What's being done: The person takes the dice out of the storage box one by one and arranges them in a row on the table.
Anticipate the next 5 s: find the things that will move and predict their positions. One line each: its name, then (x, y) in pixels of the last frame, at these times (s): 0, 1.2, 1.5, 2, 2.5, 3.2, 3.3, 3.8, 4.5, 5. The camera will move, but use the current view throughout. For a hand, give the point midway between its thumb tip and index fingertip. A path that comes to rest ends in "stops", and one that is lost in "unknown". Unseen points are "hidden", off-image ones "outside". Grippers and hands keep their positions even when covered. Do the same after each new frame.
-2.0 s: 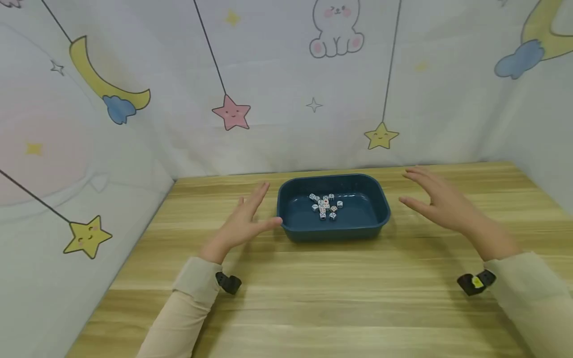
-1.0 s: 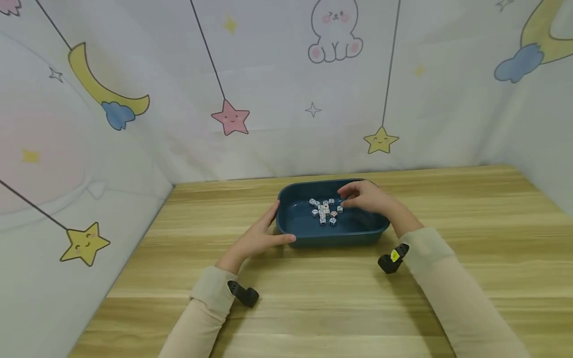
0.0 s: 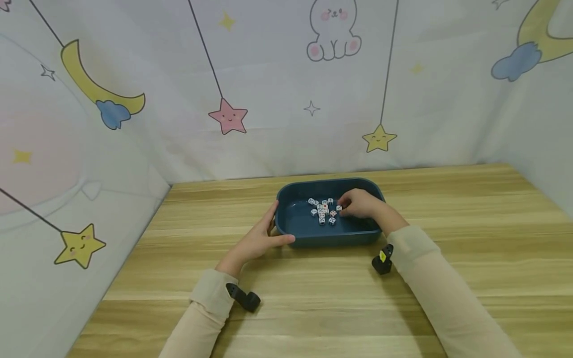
small white die: (338, 208) (365, 179) (383, 180) (393, 199) (393, 204) stops
right hand: (332, 210) (358, 181) (374, 182) (385, 201) (384, 207) (386, 207) (387, 204) (361, 181) (330, 200) (329, 210)

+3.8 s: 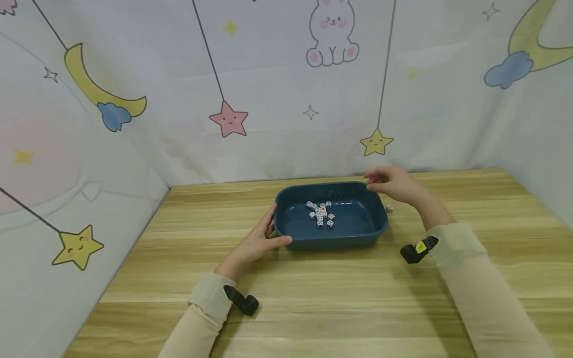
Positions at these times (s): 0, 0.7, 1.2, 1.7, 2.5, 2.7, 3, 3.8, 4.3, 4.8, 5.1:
small white die: (331, 216) (331, 216) (331, 216) (331, 216) (334, 212) (338, 206) (349, 194) (394, 196) (398, 203) stops
right hand: (359, 183) (329, 202) (327, 212) (327, 217) (329, 214) (333, 207) (344, 196) (386, 198) (391, 204) (391, 209) (390, 210)

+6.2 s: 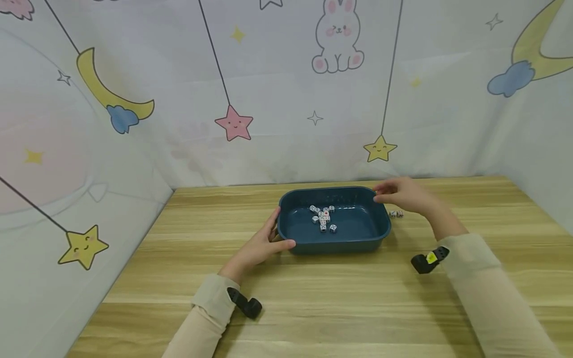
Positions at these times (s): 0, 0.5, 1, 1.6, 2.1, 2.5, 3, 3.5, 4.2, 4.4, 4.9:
small white die: (333, 227) (333, 227) (333, 227) (334, 227) (335, 229) (345, 214) (380, 199) (404, 202) (408, 209) stops
right hand: (366, 194) (336, 209) (328, 224) (328, 229) (330, 229) (339, 216) (372, 201) (394, 204) (399, 211) stops

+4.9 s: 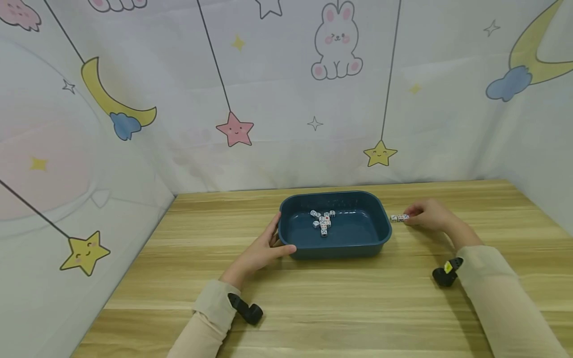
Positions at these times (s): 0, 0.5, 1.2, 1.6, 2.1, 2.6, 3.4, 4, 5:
small white die: (332, 213) (332, 213) (332, 213) (332, 213) (332, 213) (332, 213) (336, 216) (339, 218) (396, 200)
right hand: (397, 218) (397, 219) (385, 198) (353, 200) (330, 214) (327, 215) (331, 219) (333, 220) (387, 203)

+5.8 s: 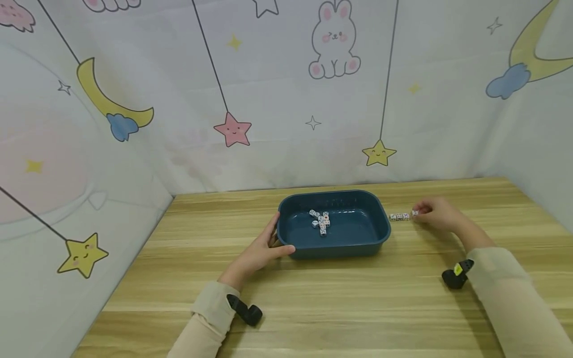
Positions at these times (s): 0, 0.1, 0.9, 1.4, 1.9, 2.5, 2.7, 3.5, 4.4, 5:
small white die: (327, 222) (327, 222) (327, 222) (327, 222) (327, 222) (327, 222) (327, 222) (327, 224) (337, 215) (377, 199)
right hand: (405, 214) (405, 216) (404, 215) (381, 197) (341, 202) (324, 216) (323, 218) (324, 226) (332, 215) (369, 202)

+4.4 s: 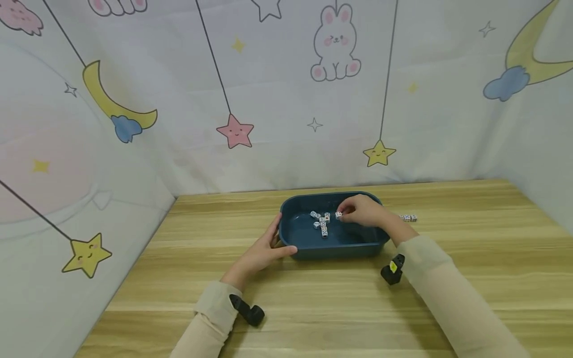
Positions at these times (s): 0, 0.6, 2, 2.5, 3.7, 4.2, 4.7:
small white die: (338, 215) (378, 199) (422, 215) (420, 216) hidden (421, 216) (421, 216)
right hand: (333, 216) (370, 202) (414, 215) (412, 216) (371, 198) (339, 209) (323, 224)

